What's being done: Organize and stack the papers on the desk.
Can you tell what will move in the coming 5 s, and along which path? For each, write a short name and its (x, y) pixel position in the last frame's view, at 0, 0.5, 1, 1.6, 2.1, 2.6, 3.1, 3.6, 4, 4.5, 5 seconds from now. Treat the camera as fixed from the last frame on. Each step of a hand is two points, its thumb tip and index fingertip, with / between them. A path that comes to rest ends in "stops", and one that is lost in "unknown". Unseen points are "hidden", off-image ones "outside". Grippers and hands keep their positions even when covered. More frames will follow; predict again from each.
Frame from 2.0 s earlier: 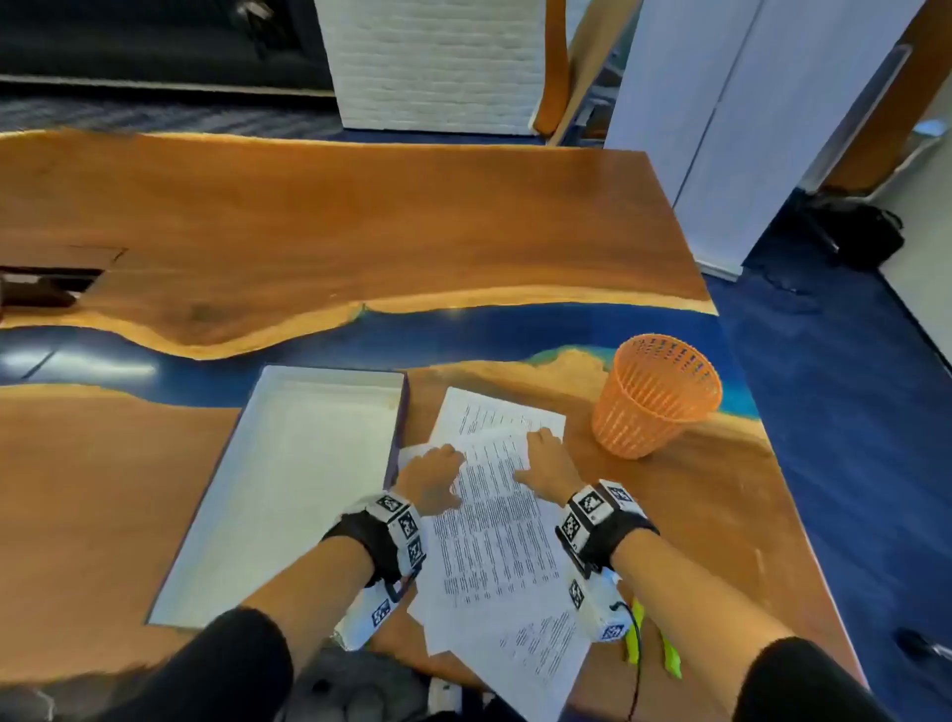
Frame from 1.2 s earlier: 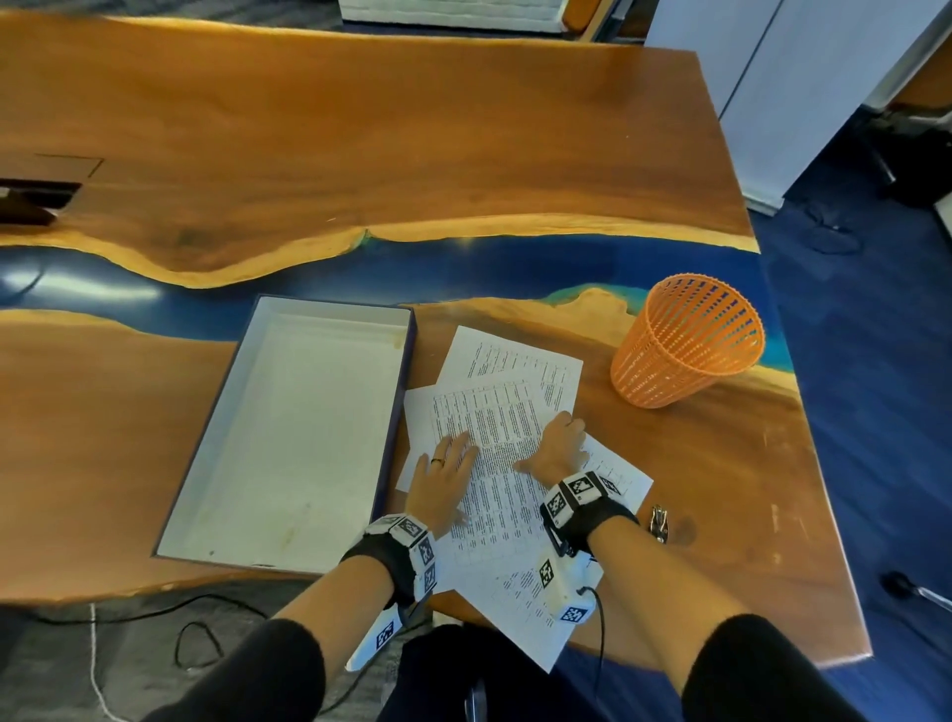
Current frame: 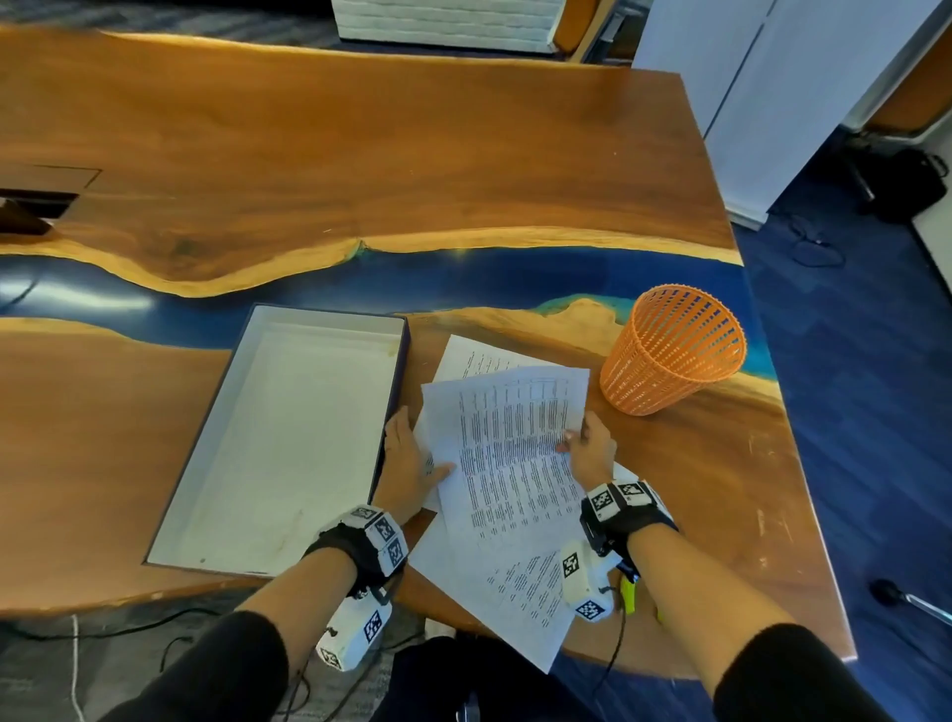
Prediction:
printed paper sheet: (509, 459) (475, 375) (436, 341) (411, 327) (430, 339) hidden hidden hidden hidden hidden hidden
printed paper sheet: (521, 578) (521, 578) (510, 531) (530, 522) (442, 400) (455, 368) (462, 348) (450, 328) (475, 321) (459, 316) (407, 298)
left hand: (457, 461)/(409, 411) (426, 384)/(424, 365) (389, 352)/(386, 338) (370, 341)/(362, 333) (425, 361)/(426, 355) (436, 366)/(436, 378) (439, 360)/(438, 343) (415, 349)/(419, 335) (436, 345)/(430, 325) (419, 334)/(421, 325) (382, 321)/(386, 315)
right hand: (576, 435)/(567, 421) (544, 421)/(561, 403) (546, 468)/(571, 431) (559, 447)/(566, 437) (492, 317)/(502, 311) (478, 282)/(491, 289) (479, 265)/(494, 233) (537, 322)/(543, 296) (531, 335)/(537, 317) (530, 336)/(528, 319) (495, 378)/(518, 345)

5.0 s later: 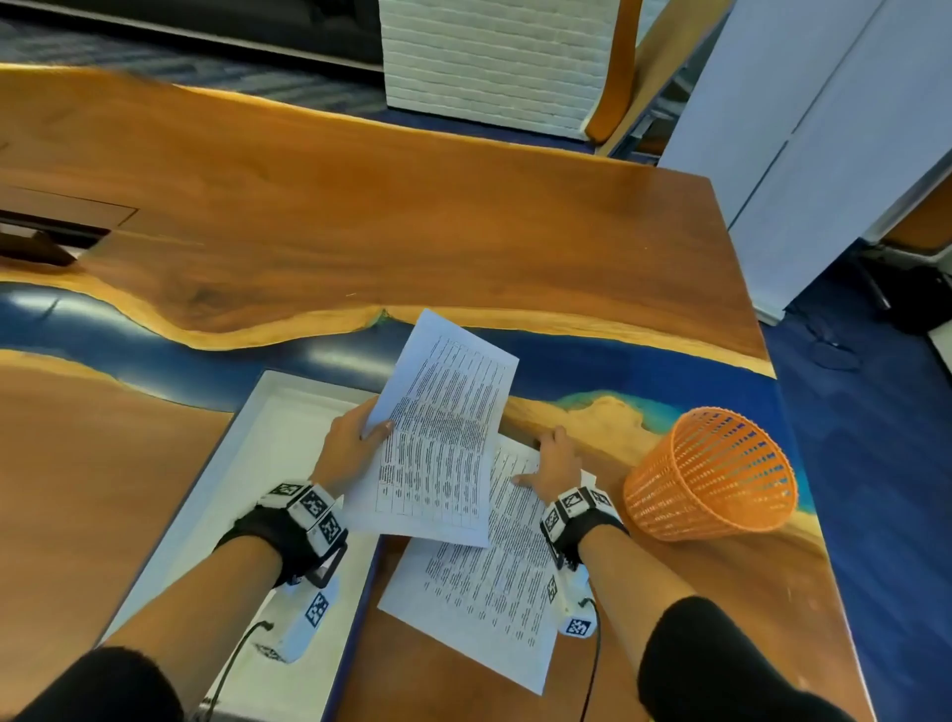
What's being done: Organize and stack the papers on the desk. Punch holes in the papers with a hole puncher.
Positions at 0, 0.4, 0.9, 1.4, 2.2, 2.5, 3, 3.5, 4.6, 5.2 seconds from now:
printed paper sheet: (439, 432) (444, 428) (442, 430) (421, 421) hidden hidden hidden hidden hidden hidden
printed paper sheet: (491, 566) (483, 562) (543, 502) (531, 518) (498, 471) (497, 462) (517, 429) (521, 433) (517, 569) (505, 531)
green-handled hole puncher: outside outside outside outside outside outside outside outside outside (640, 710)
left hand: (398, 416)/(403, 403) (398, 416)/(405, 406) (385, 425)/(389, 407) (403, 423)/(400, 413) (444, 422)/(452, 403) (428, 416)/(437, 397) (456, 417)/(446, 388) (461, 447)/(462, 424) (468, 566)/(469, 538) (459, 530)/(457, 501)
right hand: (509, 478)/(537, 442) (512, 478)/(531, 445) (598, 407)/(577, 413) (549, 379)/(556, 391) (516, 364)/(528, 332) (576, 377)/(596, 335) (565, 438)/(575, 412) (564, 452)/(564, 433) outside/(707, 713) (613, 652)/(635, 650)

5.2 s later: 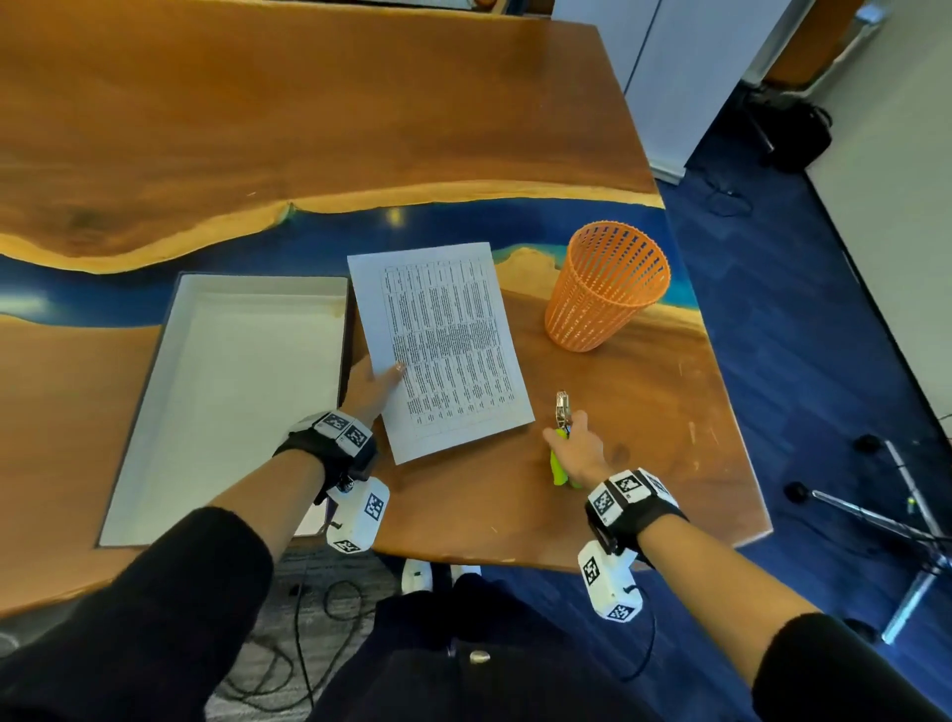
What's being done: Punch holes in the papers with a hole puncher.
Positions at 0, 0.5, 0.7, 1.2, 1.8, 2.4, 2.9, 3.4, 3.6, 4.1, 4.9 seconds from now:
printed paper sheet: (440, 347) (394, 255) (404, 247) (421, 253) (432, 262) (444, 270) (447, 271) (447, 269) (447, 270) (441, 271) (436, 266)
green-handled hole puncher: (561, 436) (455, 417) (436, 414) (435, 414) (437, 410) (439, 405) stops
left hand: (405, 368)/(401, 349) (360, 282)/(354, 269) (367, 277)/(360, 261) (383, 283)/(379, 264) (395, 288)/(388, 271) (406, 297)/(402, 282) (411, 298)/(407, 285) (410, 296)/(409, 285) (411, 297)/(409, 282) (407, 296)/(403, 284) (402, 298)/(397, 285)
right hand: (548, 431)/(566, 428) (443, 424)/(443, 431) (430, 427)/(425, 430) (426, 425)/(424, 429) (426, 415)/(430, 428) (436, 422)/(436, 435) (440, 419)/(439, 432) (438, 416)/(436, 433) (436, 418)/(436, 432) (436, 416)/(447, 382) (443, 413)/(435, 367)

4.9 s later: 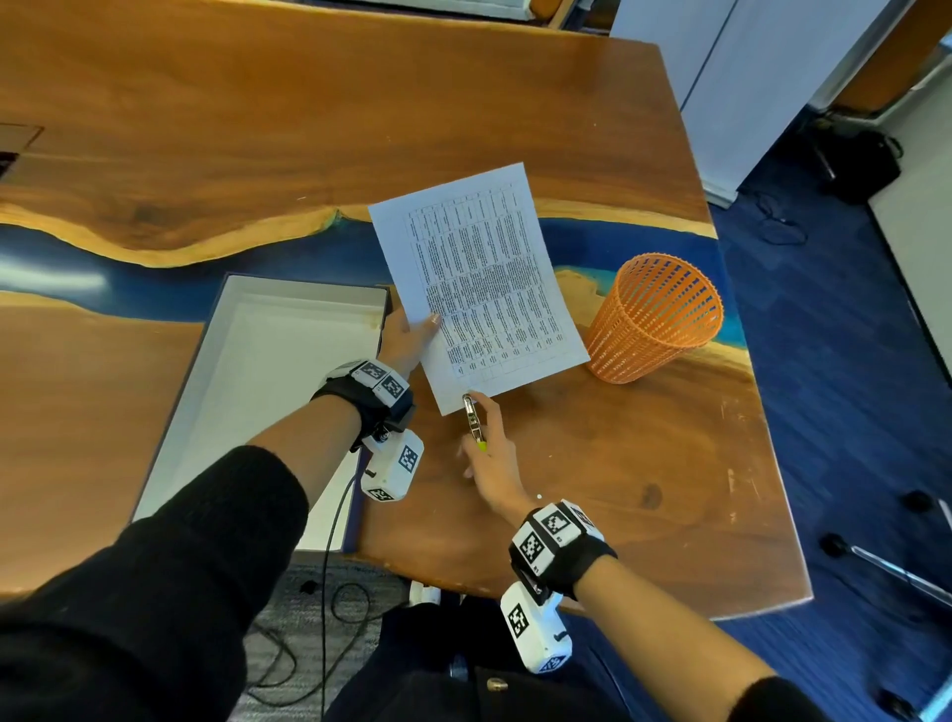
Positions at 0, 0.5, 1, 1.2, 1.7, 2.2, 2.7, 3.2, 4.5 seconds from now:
printed paper sheet: (478, 287) (485, 294) (453, 306) (458, 318) (465, 305) (473, 296) (475, 295) (478, 294) (463, 287)
green-handled hole puncher: (478, 433) (475, 436) (488, 430) (489, 428) (483, 430) (493, 427) (494, 424) (497, 424) (523, 420)
left hand: (440, 317)/(436, 303) (453, 344)/(448, 313) (452, 347)/(448, 317) (436, 352)/(438, 324) (438, 341)/(425, 314) (442, 334)/(436, 309) (450, 334)/(441, 314) (446, 337)/(440, 315) (430, 325)/(423, 300)
right hand: (472, 439)/(468, 392) (471, 442)/(464, 397) (480, 440)/(491, 412) (483, 440)/(479, 431) (474, 439)/(466, 449) (481, 435)/(473, 449) (483, 440)/(475, 449) (487, 434)/(494, 425) (514, 425)/(515, 441)

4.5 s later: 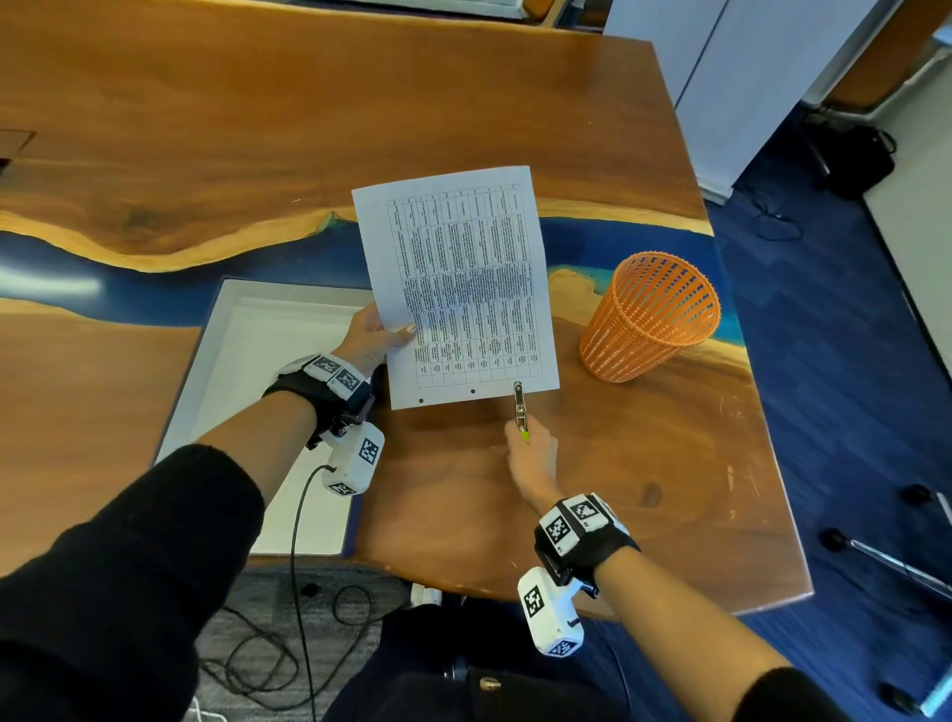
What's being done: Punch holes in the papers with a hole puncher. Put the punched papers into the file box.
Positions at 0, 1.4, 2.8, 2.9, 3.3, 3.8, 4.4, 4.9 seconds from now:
printed paper sheet: (460, 289) (465, 295) (456, 306) (457, 310) (457, 312) (488, 309) (491, 336) (448, 323)
green-handled hole puncher: (522, 421) (534, 421) (644, 444) (653, 455) (660, 457) (665, 481) stops
left hand: (427, 328)/(420, 302) (421, 341)/(418, 312) (410, 346)/(412, 319) (412, 348)/(413, 321) (414, 348)/(417, 320) (435, 339)/(434, 311) (430, 365)/(431, 343) (363, 322)/(349, 306)
right hand: (512, 426)/(514, 442) (522, 433)/(521, 443) (635, 453)/(649, 456) (645, 465)/(665, 469) (649, 460)/(674, 465) (541, 303)/(556, 275) (540, 366)/(551, 334) (510, 330)/(528, 308)

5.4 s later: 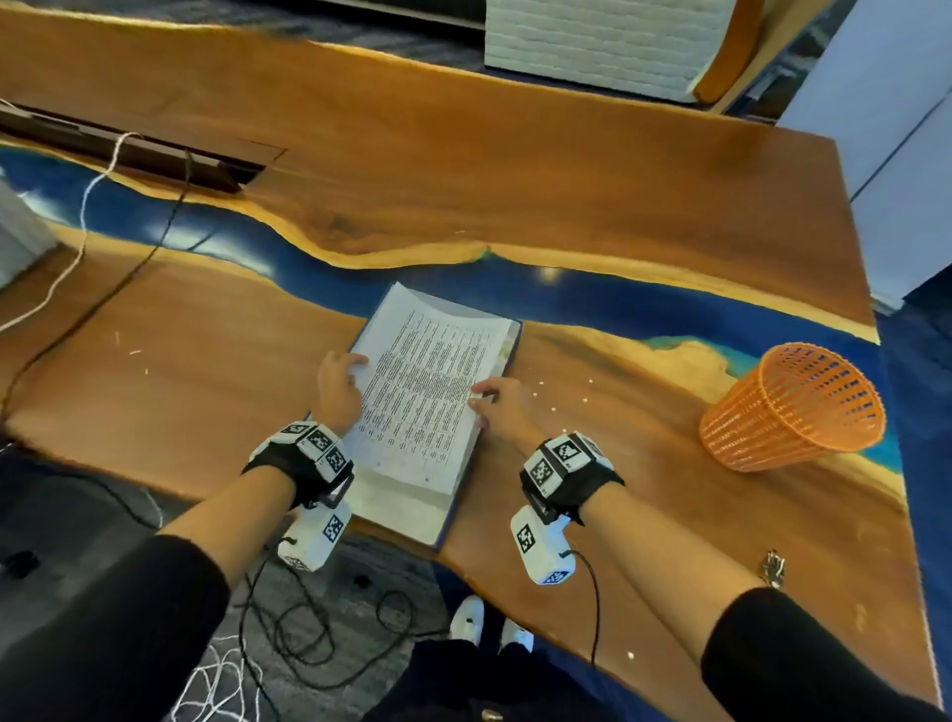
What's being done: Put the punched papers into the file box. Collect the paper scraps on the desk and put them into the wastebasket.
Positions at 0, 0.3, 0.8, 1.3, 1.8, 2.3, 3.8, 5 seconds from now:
printed paper sheet: (424, 387) (409, 410) stops
small white paper scrap: (689, 550) (689, 550) (689, 550) (689, 550) (689, 552) (691, 552) (719, 473) hidden
left hand: (341, 379)/(360, 362) (331, 401)/(349, 381) (493, 385)/(501, 365) (592, 561)/(633, 483) (586, 561)/(635, 483) (585, 562)/(635, 484) (589, 563)/(635, 485) (586, 582)/(630, 491)
right hand: (470, 401)/(473, 394) (445, 423)/(458, 412) (571, 437)/(568, 434) (708, 570)/(711, 558) (692, 557)/(690, 555) (695, 553)/(691, 557) (710, 478)/(711, 479) (706, 477)/(706, 477)

